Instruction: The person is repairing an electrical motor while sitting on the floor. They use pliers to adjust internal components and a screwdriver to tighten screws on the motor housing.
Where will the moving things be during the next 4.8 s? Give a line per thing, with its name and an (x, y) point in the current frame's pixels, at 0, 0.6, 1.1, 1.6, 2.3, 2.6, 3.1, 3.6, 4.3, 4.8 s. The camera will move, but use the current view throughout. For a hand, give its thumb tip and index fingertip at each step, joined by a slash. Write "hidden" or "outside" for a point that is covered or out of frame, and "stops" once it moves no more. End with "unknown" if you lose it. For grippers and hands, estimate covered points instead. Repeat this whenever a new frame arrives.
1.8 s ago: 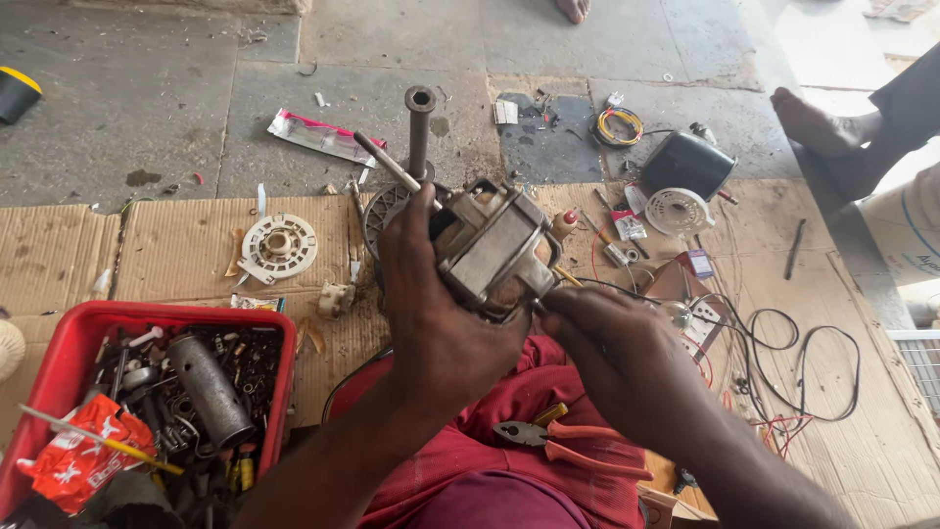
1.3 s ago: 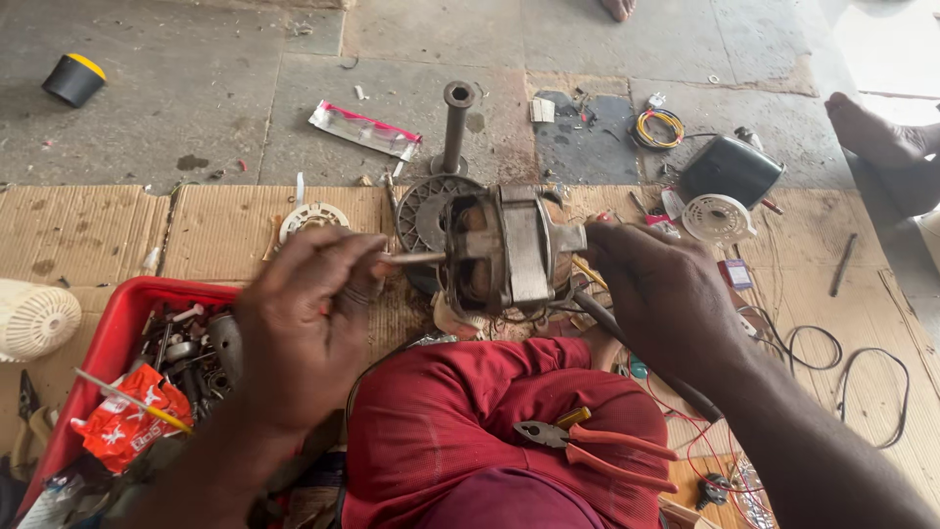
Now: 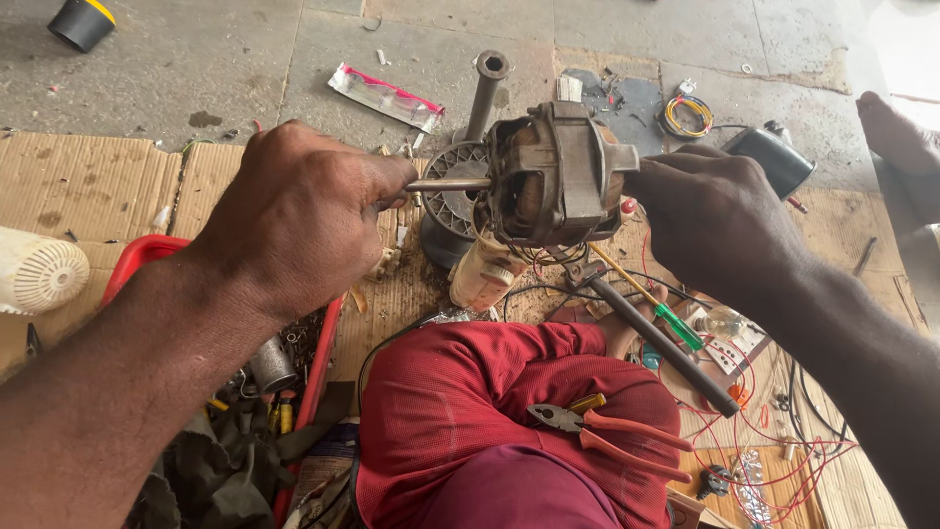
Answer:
metal electric fan motor: (555, 173) (568, 183) (520, 209) (471, 236) (538, 134) (497, 180) (476, 199) (481, 176) stops
cream plastic fan column: (485, 275) (485, 275) (485, 275) (535, 281) (619, 291) (579, 300) (547, 311) (563, 318) (578, 348) (578, 348)
dark olive rag: (220, 463) (220, 463) (220, 463) (220, 463) (220, 463) (220, 463) (220, 463) (220, 463) (247, 356) (460, 290)
left hand: (361, 184)/(413, 165) (378, 165)/(419, 159) (615, 244)/(565, 115) (532, 237)/(510, 136) (561, 66)/(510, 80) (501, 118)/(486, 124) (478, 143)/(470, 149) (185, 363)/(104, 320) (208, 457)/(217, 447) (462, 310)/(452, 290)
right hand: (663, 198)/(628, 188) (583, 288)/(591, 255) (523, 331)/(507, 294) (476, 311)/(478, 254) (580, 306)/(603, 262) (541, 301)/(572, 278) (505, 301)/(526, 277) (525, 283)/(530, 243) (485, 406)/(456, 325) (465, 360)/(446, 351)

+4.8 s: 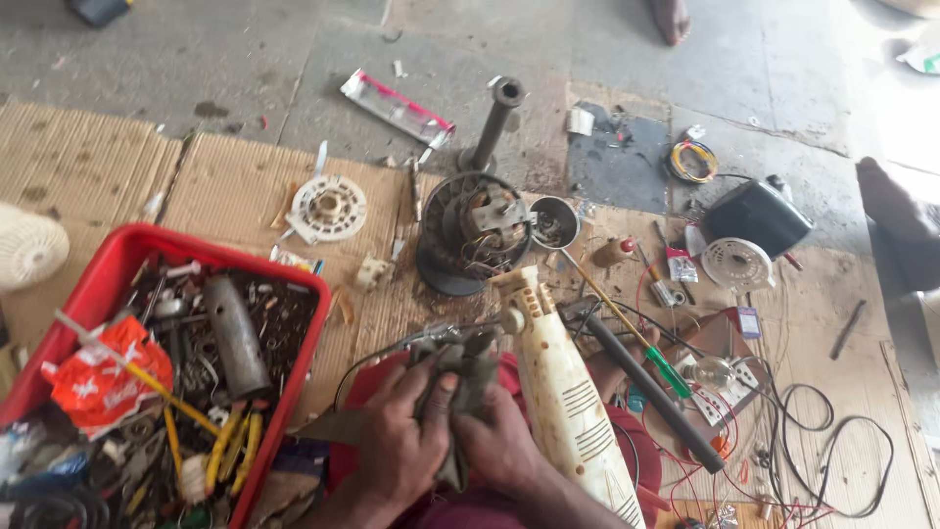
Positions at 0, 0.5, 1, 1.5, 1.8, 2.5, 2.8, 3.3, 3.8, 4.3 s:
metal electric fan motor: (493, 223) (493, 223) (494, 242) (499, 244) (507, 243) (516, 245) (514, 241) (512, 220) (505, 247) (510, 239)
green-handled screwdriver: (632, 326) (632, 326) (641, 336) (732, 293) (781, 260) (668, 212) (639, 205) (580, 223) (564, 212) (573, 190)
dark olive rag: (455, 389) (306, 445) (204, 437) stops
left hand: (454, 379)/(447, 350) (313, 435)/(275, 385) (503, 263)/(475, 215) (477, 260)/(479, 217) (487, 266)/(483, 229) (485, 259)/(488, 219) (487, 259)/(484, 215) (488, 231)/(491, 223) (487, 244)/(486, 238) (512, 235)/(515, 209)
right hand: (451, 415)/(433, 402) (674, 362)/(659, 339) (661, 383)/(681, 377) (768, 327)/(784, 317) (748, 272)/(748, 246) (721, 195)/(717, 154) (657, 202)/(659, 175) (661, 162)/(662, 126) (688, 101)/(655, 90) (749, 88)/(653, 118)

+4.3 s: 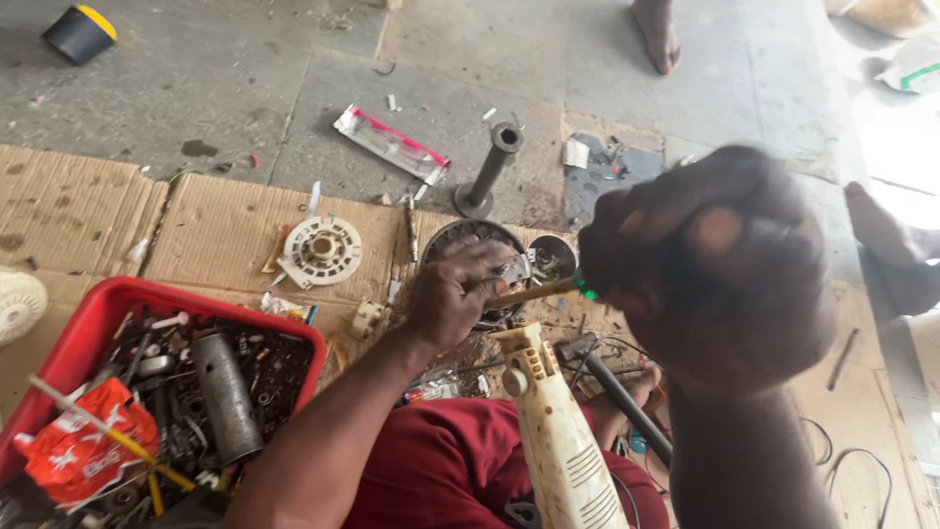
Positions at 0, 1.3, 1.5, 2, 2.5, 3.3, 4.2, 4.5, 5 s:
metal electric fan motor: (499, 276) (492, 279) (489, 276) (459, 344) (462, 352) (489, 344) (502, 326) stops
green-handled screwdriver: (573, 285) (583, 281) (581, 285) (565, 369) (542, 438) (752, 304) (668, 231) (658, 226) (627, 256)
black ribbed plastic spool: (474, 262) (474, 262) (464, 269) (459, 320) (471, 323) stops
left hand: (503, 284)/(505, 257) (479, 266)/(472, 246) (441, 293)/(433, 286) (428, 346)/(436, 345) (423, 355)/(422, 334) (518, 370)/(479, 293) (536, 340)/(514, 295) (535, 340)/(509, 290) (535, 341)/(505, 274)
right hand: (766, 226)/(663, 246) (522, 299)/(538, 269) (517, 304)/(530, 274) (517, 396)/(525, 366) (497, 428)/(470, 417) (766, 281)/(774, 241) (691, 217)/(711, 176) (646, 225)/(665, 186) (663, 143)/(673, 107)

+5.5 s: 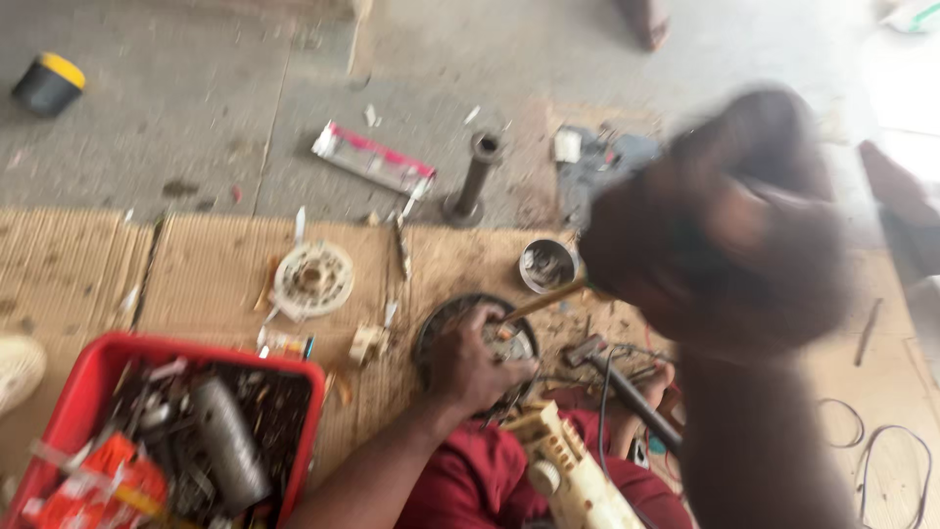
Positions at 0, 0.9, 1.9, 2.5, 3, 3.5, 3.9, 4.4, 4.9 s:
metal electric fan motor: (505, 347) (502, 338) (495, 337) stops
green-handled screwdriver: (573, 288) (565, 217) (612, 226) (610, 205) (600, 208) (585, 230) (570, 229) (596, 225) (594, 238)
left hand: (531, 365)/(499, 317) (530, 349)/(494, 301) stops
right hand: (688, 114)/(647, 100) (721, 119)/(663, 142) (656, 146)/(631, 168) (622, 141)/(602, 160) (617, 134)/(599, 151) (613, 138)/(593, 153) (641, 134)/(599, 141) (693, 155)/(628, 152) (643, 222)/(621, 215)

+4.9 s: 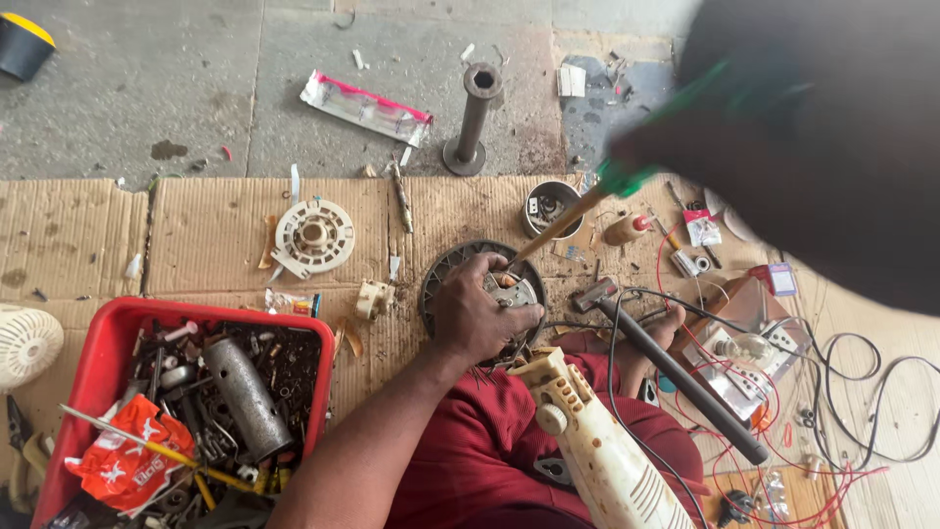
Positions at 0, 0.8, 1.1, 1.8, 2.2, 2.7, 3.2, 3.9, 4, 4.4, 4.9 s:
metal electric fan motor: (504, 297) (511, 323) stops
green-handled screwdriver: (605, 188) (600, 208) (593, 173) (583, 177) (570, 187) (559, 180) (561, 170) (584, 158) (591, 153) (573, 176) (569, 158)
left hand: (538, 309)/(503, 266) (565, 254)/(574, 195) (554, 219)/(571, 199) (553, 246)/(554, 229) (561, 246)/(549, 206) (552, 247)/(540, 204) (543, 243)/(526, 215) (539, 253)/(541, 238) (525, 249)/(536, 229) (531, 258)/(549, 200) (546, 258)/(556, 224)
right hand: (657, 167)/(633, 162) (705, 190)/(679, 190) (611, 211)/(634, 36) (570, 238)/(562, 193) (549, 232)/(549, 184) (535, 237)/(538, 200) (534, 231)/(538, 193) (558, 228)/(563, 174) (552, 243)/(557, 188) (557, 244)/(557, 192) (564, 228)/(557, 194)

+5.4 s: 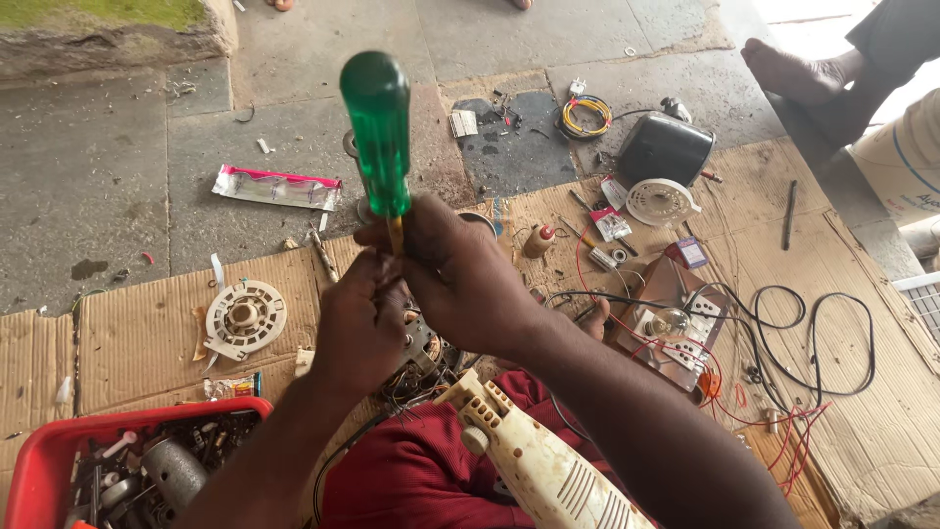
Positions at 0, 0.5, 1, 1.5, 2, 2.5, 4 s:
green-handled screwdriver: (392, 209) (398, 212) (393, 211) (415, 236) (406, 226) (407, 239) (637, 145)
left hand: (398, 282)/(405, 253) (408, 287)/(417, 269) (430, 300)/(423, 279) (421, 297)/(407, 287) (418, 301)/(404, 276) (417, 304)/(406, 298) (401, 283)/(402, 276)
right hand: (394, 260)/(379, 219) (391, 265)/(380, 222) (385, 281)/(380, 234) (395, 285)/(385, 238) (388, 296)/(380, 246) (406, 286)/(392, 227) (627, 168)/(660, 115)

